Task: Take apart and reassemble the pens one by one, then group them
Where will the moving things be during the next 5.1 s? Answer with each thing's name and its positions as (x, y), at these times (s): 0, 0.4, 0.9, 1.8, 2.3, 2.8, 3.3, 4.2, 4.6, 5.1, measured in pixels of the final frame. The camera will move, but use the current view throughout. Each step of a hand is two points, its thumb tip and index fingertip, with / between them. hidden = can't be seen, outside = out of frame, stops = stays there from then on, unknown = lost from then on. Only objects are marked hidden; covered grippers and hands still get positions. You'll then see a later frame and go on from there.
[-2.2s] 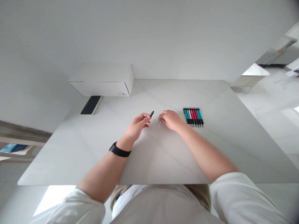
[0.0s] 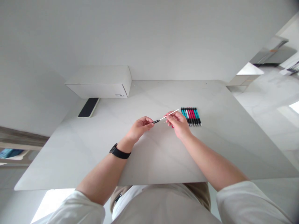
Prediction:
black pen grip section: (156, 122) (156, 122) (156, 123) (157, 133) (156, 136) stops
white ink refill: (170, 114) (166, 118) (162, 120) (164, 135) (163, 139) stops
red pen barrel: (172, 126) hidden hidden (171, 120) (163, 122) (151, 118) (154, 121) (156, 123) stops
left hand: (155, 124)/(153, 123) (155, 125)/(154, 124) (156, 126)/(156, 124) (155, 132)/(158, 132) (155, 129)/(155, 122) (152, 121)/(152, 120) (154, 124)/(154, 122) (155, 127)/(156, 125) stops
right hand: (168, 116)/(168, 115) (164, 120)/(163, 119) (166, 118)/(163, 116) (172, 123)/(173, 119) (166, 123)/(161, 118) (167, 120)/(163, 117) (167, 122)/(165, 123) (165, 120)/(163, 120) (165, 121)/(163, 121) (162, 124)/(161, 119)

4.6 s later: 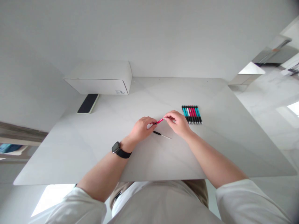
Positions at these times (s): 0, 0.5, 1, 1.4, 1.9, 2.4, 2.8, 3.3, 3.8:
black pen grip section: (157, 133) (157, 133) (157, 133) (158, 133) (149, 117) (151, 119) (154, 122) stops
white ink refill: (164, 136) (164, 136) (164, 136) (164, 135) (157, 114) (158, 118) hidden hidden hidden
red pen barrel: (158, 122) (159, 122) (169, 112) (171, 112) (171, 114) (167, 118) (163, 123) stops
left hand: (156, 125)/(158, 124) (156, 125)/(158, 124) (158, 131)/(159, 126) (157, 134)/(159, 133) (149, 118)/(149, 116) (151, 120)/(151, 120) (154, 123)/(155, 122) (155, 123)/(156, 123) (152, 120)/(152, 121)
right hand: (166, 118)/(164, 119) (163, 122)/(162, 116) (171, 112)/(171, 111) (172, 111)/(172, 111) (169, 115)/(168, 113) (167, 119)/(164, 117) (164, 123)/(161, 122) stops

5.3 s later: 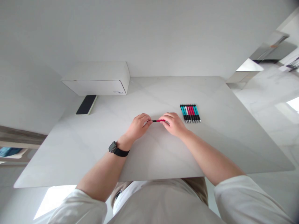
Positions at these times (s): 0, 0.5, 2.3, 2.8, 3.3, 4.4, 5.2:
black pen grip section: (154, 121) (153, 121) (174, 120) hidden hidden hidden (201, 117)
red pen barrel: (162, 121) (162, 121) (172, 111) (208, 101) (203, 108) hidden (199, 109)
left hand: (151, 122)/(152, 122) (152, 122)/(153, 121) (155, 126)/(156, 127) (156, 126)/(156, 128) (156, 127)/(157, 127) (154, 125)/(156, 124) (153, 128)/(157, 127)
right hand: (162, 122)/(159, 121) (162, 121)/(159, 121) (173, 109)/(170, 109) (205, 102)/(204, 103) (202, 108)/(202, 109) (198, 103)/(196, 101) (160, 134)/(159, 132)

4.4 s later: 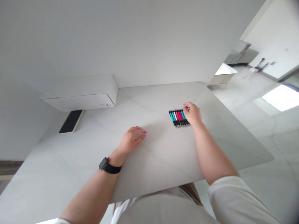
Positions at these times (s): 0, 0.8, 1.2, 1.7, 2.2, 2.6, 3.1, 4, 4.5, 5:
black pen grip section: hidden (187, 121) (187, 121) hidden hidden hidden hidden (134, 138) hidden hidden
red pen barrel: hidden (185, 114) (185, 114) (187, 114) (188, 113) (187, 114) (168, 119) (133, 127) (115, 126) (110, 129)
bunch of colored pens: (179, 118) (179, 118) (179, 118) (179, 118) (182, 117) (178, 118) (159, 122) (119, 133) (115, 138) (119, 134)
teal pen barrel: (184, 115) (184, 115) (184, 115) (184, 115) (185, 115) hidden hidden (127, 132) (127, 130) (128, 129)
black pen grip section with refill: (186, 122) (186, 122) (186, 122) hidden hidden hidden hidden hidden hidden (124, 140)
left hand: (145, 135)/(147, 133) (144, 138)/(148, 135) (145, 136)/(148, 135) (145, 133)/(149, 128) (181, 123)/(182, 112) (188, 122)/(186, 112) (169, 128)/(168, 117) (128, 139)/(130, 126) (115, 125)/(117, 127) unknown
right hand: (184, 108)/(183, 106) (152, 142)/(150, 140) (151, 142)/(150, 141) (178, 112)/(177, 112) (185, 114)/(186, 114) (186, 115)/(185, 116) (167, 120)/(167, 121) (134, 130)/(137, 129) (117, 131)/(121, 132) (127, 131)/(131, 132)

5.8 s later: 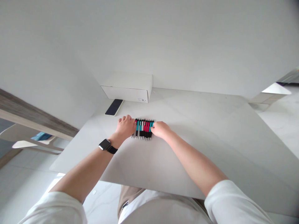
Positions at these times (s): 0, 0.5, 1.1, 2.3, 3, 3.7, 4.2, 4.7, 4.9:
teal pen barrel: (152, 126) (151, 125) (151, 125) hidden (173, 141) (182, 133) stops
black pen grip section with refill: (150, 134) (148, 135) hidden hidden hidden (172, 131) stops
left hand: (136, 123)/(134, 124) (137, 122)/(134, 123) (155, 125)/(156, 122) (157, 126)/(154, 123) (173, 141)/(173, 140) (173, 132)/(173, 131) stops
right hand: (153, 128)/(154, 129) (149, 128)/(152, 129) (176, 130)/(173, 127) (183, 140)/(180, 140) (182, 142)/(179, 137) (188, 133)/(187, 137) (189, 132)/(187, 134) (188, 135)/(187, 131) (189, 133)/(187, 134)

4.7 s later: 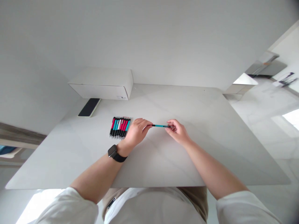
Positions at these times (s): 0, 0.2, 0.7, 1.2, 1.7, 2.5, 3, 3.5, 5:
teal pen barrel: (162, 126) (162, 126) (162, 126) (162, 126) (162, 125) (162, 126) (163, 127) (165, 125) (178, 120)
black pen grip section with refill: (152, 125) (152, 125) (152, 125) (152, 126) (152, 126) (152, 126) (152, 129) (149, 131) (147, 128)
right hand: (167, 128)/(167, 125) (168, 127)/(167, 128) (168, 128)/(167, 127) (168, 128)/(167, 127) (168, 128)/(166, 124) (166, 128)/(166, 126) (167, 128)/(166, 126) (169, 124)/(167, 123) (182, 120)/(182, 118)

